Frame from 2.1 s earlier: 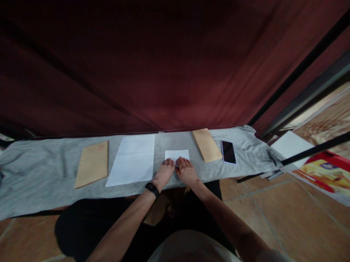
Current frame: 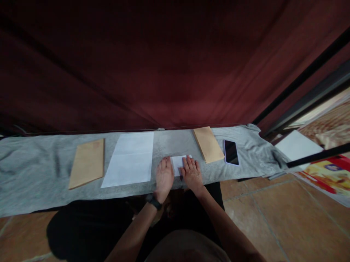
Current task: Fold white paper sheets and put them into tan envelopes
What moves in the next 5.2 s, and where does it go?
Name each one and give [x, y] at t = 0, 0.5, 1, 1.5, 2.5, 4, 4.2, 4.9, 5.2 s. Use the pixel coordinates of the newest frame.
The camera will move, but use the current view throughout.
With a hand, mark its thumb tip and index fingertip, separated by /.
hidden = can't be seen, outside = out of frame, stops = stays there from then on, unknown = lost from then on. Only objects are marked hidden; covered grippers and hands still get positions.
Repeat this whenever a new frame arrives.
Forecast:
left hand: [172, 167]/[171, 158] [175, 172]/[171, 161] [173, 173]/[171, 162] [172, 173]/[168, 163] [177, 178]/[177, 166] [170, 163]/[171, 156] [169, 165]/[171, 159] [177, 170]/[172, 160] [178, 172]/[171, 160]
right hand: [182, 169]/[184, 159] [187, 168]/[188, 158] [175, 170]/[175, 161] [184, 169]/[187, 158] [183, 167]/[184, 157] [177, 168]/[177, 159] [180, 168]/[180, 158] [188, 167]/[188, 158] [187, 160]/[184, 156]

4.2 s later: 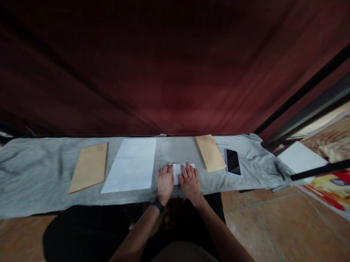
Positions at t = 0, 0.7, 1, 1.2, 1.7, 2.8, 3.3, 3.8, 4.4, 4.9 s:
folded white paper: [182, 173] [182, 175] [184, 175] [183, 173] [181, 171] [180, 172] [179, 172] [180, 172] [192, 164] hidden
tan envelope: [90, 167] [90, 167] [90, 167] [90, 167] [90, 167] [88, 166] [113, 163] [138, 161] [166, 160] [174, 166]
left hand: [170, 172]/[172, 166] [179, 178]/[173, 167] [179, 180]/[173, 167] [176, 178]/[169, 165] [180, 181]/[178, 169] [103, 168]/[88, 166] unknown
right hand: [181, 176]/[182, 166] [189, 175]/[190, 166] [189, 168]/[186, 163] [190, 162]/[187, 164] [191, 182]/[186, 179] [179, 178]/[181, 166] [180, 178]/[181, 167] [182, 174]/[182, 166] [182, 170]/[180, 170] [191, 170]/[189, 171]

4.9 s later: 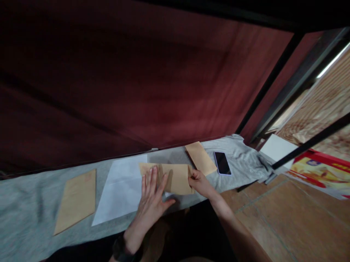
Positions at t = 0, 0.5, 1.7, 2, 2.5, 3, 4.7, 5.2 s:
tan envelope: [167, 178] [168, 185] [132, 186] [130, 187] stops
left hand: [173, 197]/[167, 175] [166, 197]/[165, 175] [133, 196]/[137, 175] [175, 193]/[172, 181] [176, 199]/[170, 185] [176, 199]/[170, 185] [174, 197]/[170, 183] [147, 201]/[144, 174]
right hand: [183, 179]/[181, 180] [186, 178]/[184, 178] [174, 189]/[173, 178] [176, 187]/[173, 178] [187, 183]/[187, 174] [188, 177]/[188, 178] [179, 187]/[177, 177] [166, 181]/[163, 176]

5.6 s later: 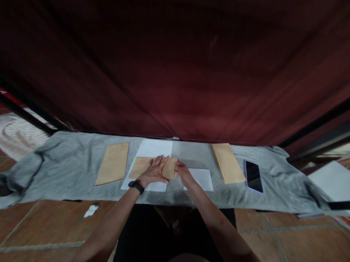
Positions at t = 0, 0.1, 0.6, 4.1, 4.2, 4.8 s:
tan envelope: [154, 168] [154, 168] [153, 167] [177, 186] [175, 184] [164, 179]
left hand: [166, 183]/[168, 158] [166, 183]/[168, 158] [166, 181]/[169, 156] [179, 196]/[191, 180] [177, 194]/[187, 176] [170, 189]/[175, 167]

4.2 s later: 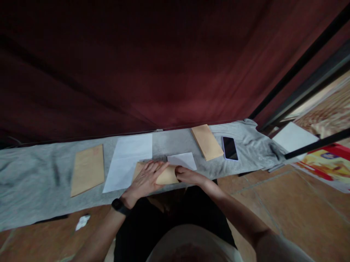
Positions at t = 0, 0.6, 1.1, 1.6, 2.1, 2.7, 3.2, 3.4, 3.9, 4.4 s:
folded white paper: [182, 162] [182, 164] [187, 159] [178, 167] [181, 167] [183, 166] [185, 164] [187, 163] [189, 162] [189, 161]
tan envelope: [156, 174] [145, 172] [146, 171] [144, 171] [148, 171] [159, 167] [166, 163] stops
left hand: [162, 182]/[167, 163] [155, 180]/[155, 158] [155, 180]/[154, 158] [155, 180]/[154, 158] [159, 180]/[161, 159] [169, 179]/[172, 157] [171, 173]/[183, 158] [172, 172]/[182, 158] [173, 175]/[179, 162] [173, 175]/[179, 163]
right hand: [173, 171]/[172, 172] [189, 163]/[194, 159] [195, 160]/[194, 159] [190, 168]/[186, 167] [188, 166]/[186, 165] [186, 167]/[182, 169] [188, 167]/[187, 172] [188, 167]/[187, 172] [187, 164]/[185, 169] [185, 165]/[183, 170]

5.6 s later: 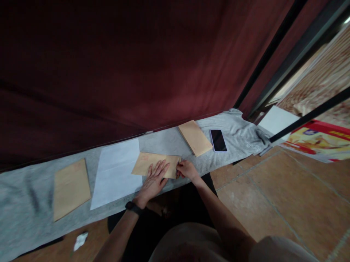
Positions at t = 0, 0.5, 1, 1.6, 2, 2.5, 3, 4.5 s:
tan envelope: [156, 165] [156, 164] [160, 159] [162, 155] stops
left hand: [165, 178]/[169, 165] [161, 176]/[173, 166] [159, 173]/[169, 168] [155, 171]/[164, 167] [165, 175]/[166, 166] [160, 178]/[168, 170] [160, 179]/[169, 171] [173, 162]/[174, 153]
right hand: [176, 167]/[176, 172] [181, 157]/[180, 159] [187, 164]/[186, 163] [185, 163]/[182, 161] [178, 168]/[174, 163] [176, 171]/[170, 166] stops

